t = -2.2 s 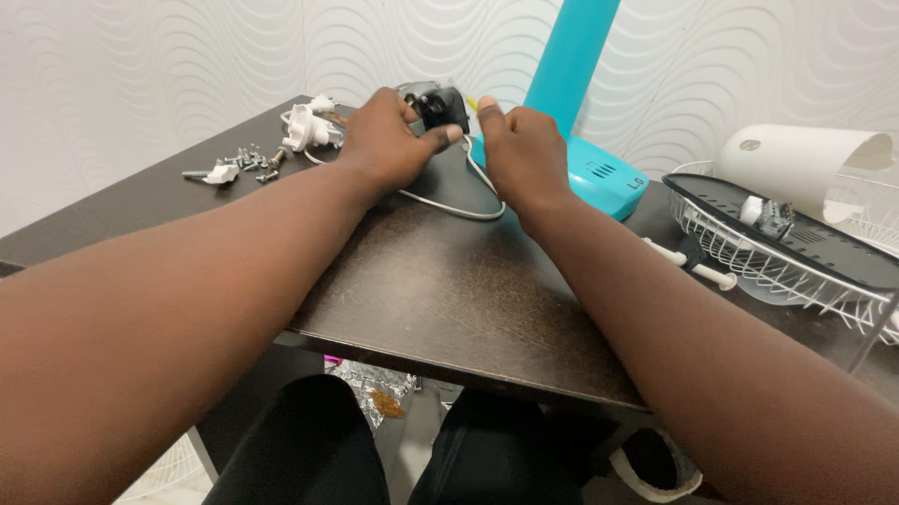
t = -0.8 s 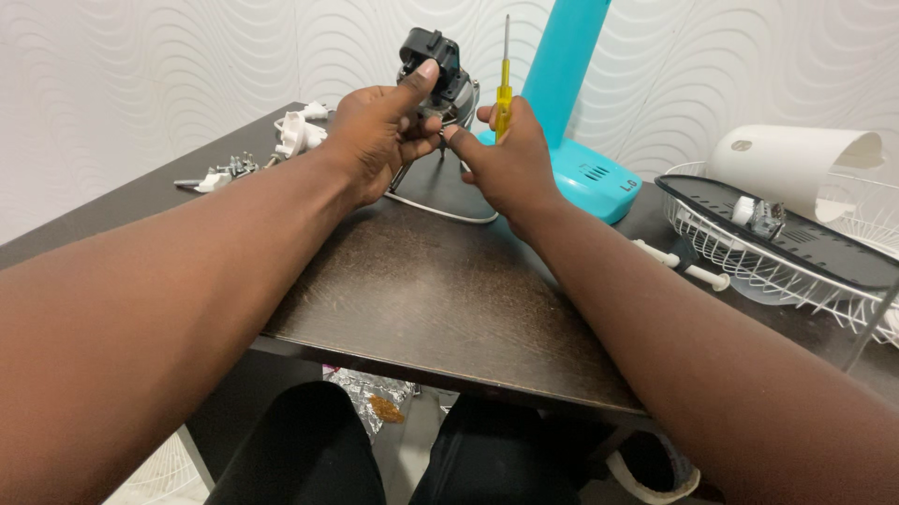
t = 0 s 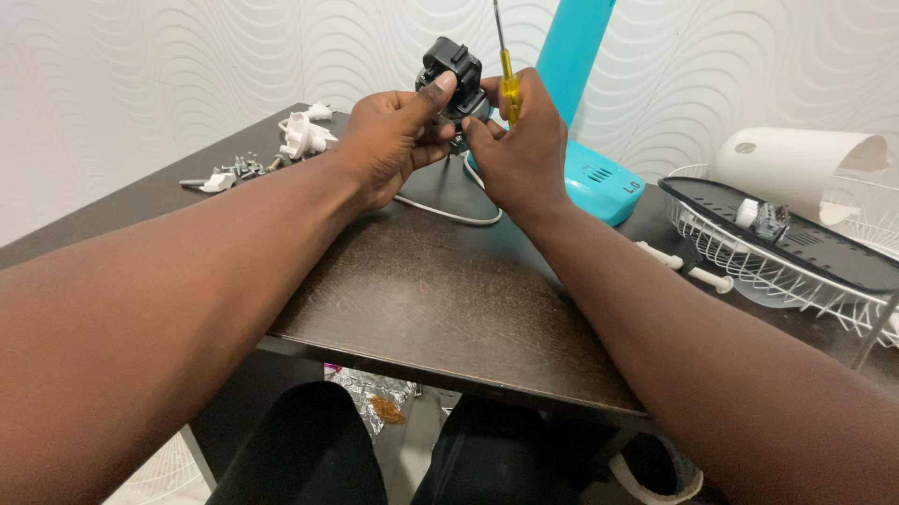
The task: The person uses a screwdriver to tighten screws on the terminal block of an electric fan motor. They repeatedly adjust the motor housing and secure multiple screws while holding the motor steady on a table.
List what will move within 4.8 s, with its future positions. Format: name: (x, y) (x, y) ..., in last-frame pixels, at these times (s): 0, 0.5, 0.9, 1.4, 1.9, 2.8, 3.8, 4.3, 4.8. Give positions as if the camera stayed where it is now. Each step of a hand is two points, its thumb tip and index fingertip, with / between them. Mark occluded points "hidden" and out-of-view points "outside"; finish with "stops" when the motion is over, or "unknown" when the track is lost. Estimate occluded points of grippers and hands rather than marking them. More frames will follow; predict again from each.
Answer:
black and silver fan motor: (452, 86) (454, 87) (453, 86) (454, 93) (441, 86) (444, 85) (410, 108) (414, 121) (414, 124)
yellow screwdriver: (510, 87) (522, 80) (523, 81) (520, 88) (515, 91) (509, 88) (472, 116) (482, 125) (486, 122)
left hand: (447, 81)/(438, 112) (446, 82)/(442, 114) (448, 81)/(441, 115) (448, 91)/(442, 118) (426, 78)/(431, 112) (457, 85)/(409, 96) (423, 107)/(353, 76) (429, 128)/(360, 93) (427, 134)/(366, 102)
right hand: (468, 121)/(491, 93) (464, 110)/(496, 93) (465, 112)/(498, 96) (459, 125)/(492, 103) (454, 125)/(485, 107) (454, 130)/(488, 92) (441, 162)/(466, 137) (471, 172)/(482, 142) (466, 167)/(486, 150)

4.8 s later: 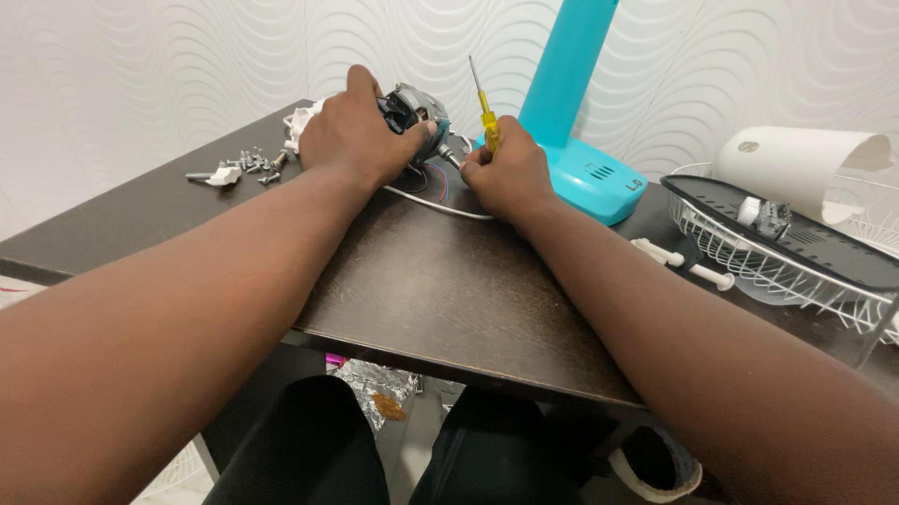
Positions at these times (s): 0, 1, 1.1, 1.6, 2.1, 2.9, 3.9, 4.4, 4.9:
black and silver fan motor: (416, 122) (408, 123) (407, 123) (401, 131) stops
yellow screwdriver: (487, 119) (482, 117) (481, 117) (476, 116) (430, 146) (421, 156) stops
left hand: (429, 132)/(368, 99) (428, 138)/(380, 114) (431, 138)/(374, 107) (267, 89)/(256, 97) (232, 117)/(227, 128) (205, 125)/(234, 117) (209, 140)/(211, 145) (214, 162)/(220, 162) (209, 163)/(218, 162)
right hand: (467, 164)/(487, 148) (455, 149)/(478, 143) (456, 149)/(477, 143) (451, 146)/(477, 148) (413, 161)/(440, 169) (407, 172)/(430, 181) stops

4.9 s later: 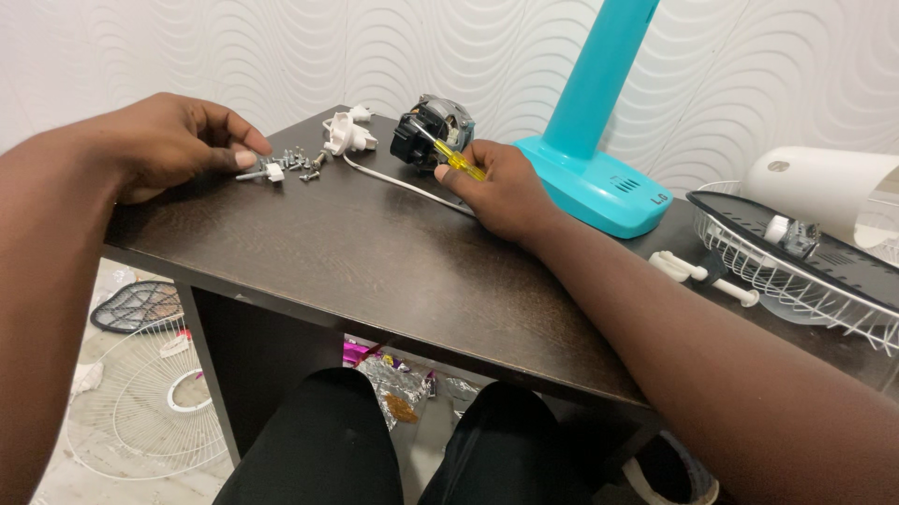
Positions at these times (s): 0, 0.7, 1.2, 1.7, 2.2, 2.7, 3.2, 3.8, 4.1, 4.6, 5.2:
black and silver fan motor: (433, 133) (433, 133) (433, 133) (433, 133) (433, 133) (435, 132) (444, 120) stops
yellow screwdriver: (455, 159) (455, 159) (463, 153) (463, 149) (467, 146) (479, 140) (492, 135) (490, 125) (487, 114) stops
small metal screw: hidden (265, 159) (279, 126) (433, 145) (444, 144) (455, 147) (467, 140) hidden hidden hidden hidden
left hand: (252, 159)/(260, 159) (257, 161)/(257, 161) (273, 125)/(270, 120) (428, 148)/(419, 130) (435, 144)/(416, 131) (446, 157)/(407, 134) (460, 156)/(425, 102) (446, 167)/(415, 109) (449, 177)/(416, 115) (461, 175)/(417, 119) (463, 174)/(416, 122)
right hand: (440, 173)/(462, 187) (438, 173)/(459, 185) (444, 163)/(459, 176) (440, 163)/(445, 154) (447, 155)/(455, 152) (459, 149)/(465, 151) (469, 139)/(472, 142) (470, 132)/(472, 137) (463, 119)/(468, 125) (464, 128)/(469, 131) (464, 120)/(466, 130)

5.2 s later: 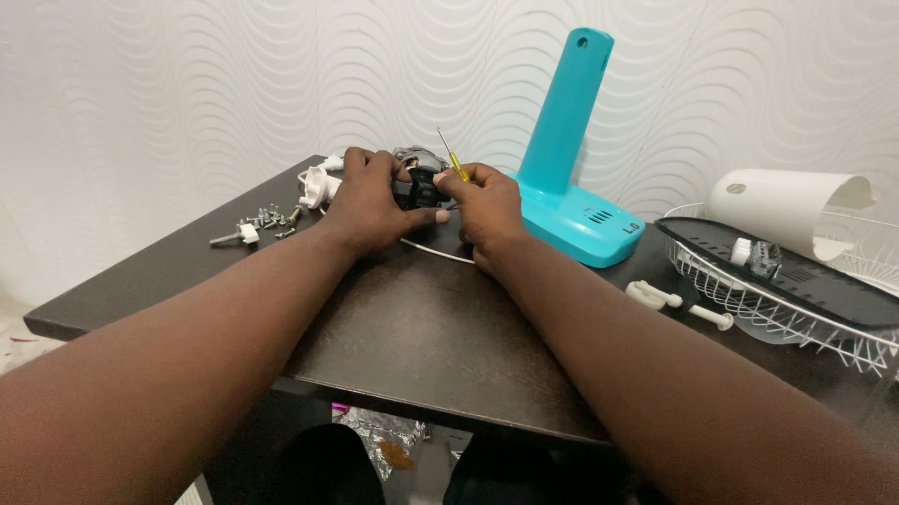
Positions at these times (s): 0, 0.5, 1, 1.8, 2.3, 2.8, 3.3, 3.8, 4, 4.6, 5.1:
left hand: (442, 222)/(394, 176) (440, 220)/(401, 170) (443, 216)/(404, 166) stops

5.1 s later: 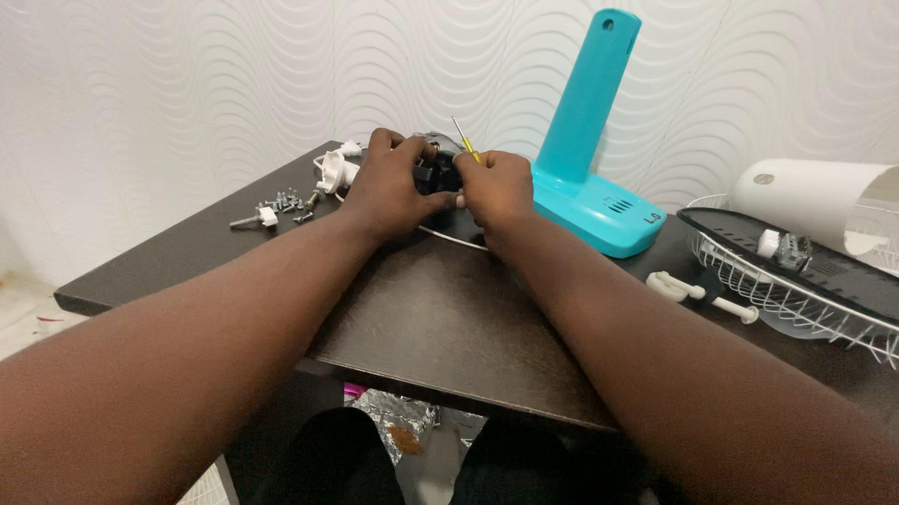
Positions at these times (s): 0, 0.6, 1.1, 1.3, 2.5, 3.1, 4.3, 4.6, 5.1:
left hand: (456, 206)/(426, 154) (461, 207)/(426, 153) (460, 208)/(427, 155) (460, 205)/(426, 157) (435, 176)/(419, 171) (430, 175)/(428, 136) (434, 179)/(422, 138) (433, 178)/(421, 138) (427, 176)/(414, 138)
right hand: (460, 158)/(460, 178) (459, 160)/(461, 179) (462, 159)/(464, 175) (464, 157)/(460, 178) (460, 159)/(464, 176) (458, 158)/(454, 169) (459, 161)/(474, 153) (461, 153)/(476, 155) (490, 169)/(489, 171)

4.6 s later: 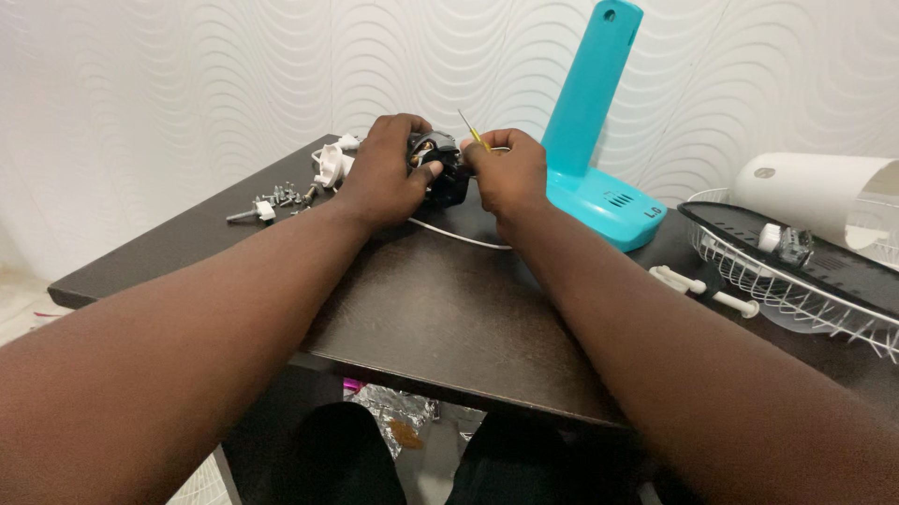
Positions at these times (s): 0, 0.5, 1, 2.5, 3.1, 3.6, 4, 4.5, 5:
yellow screwdriver: (483, 143) (489, 150) (490, 163) (488, 164) (497, 165) (488, 160) (488, 160) (502, 163) (501, 161)
right hand: (464, 144)/(479, 146) (493, 160)/(492, 163) (498, 174)/(506, 162) (496, 174)/(502, 166) (486, 173)/(501, 162) (495, 158)/(513, 180) (491, 161)/(507, 172) (483, 175)/(510, 155) (482, 167)/(508, 165)

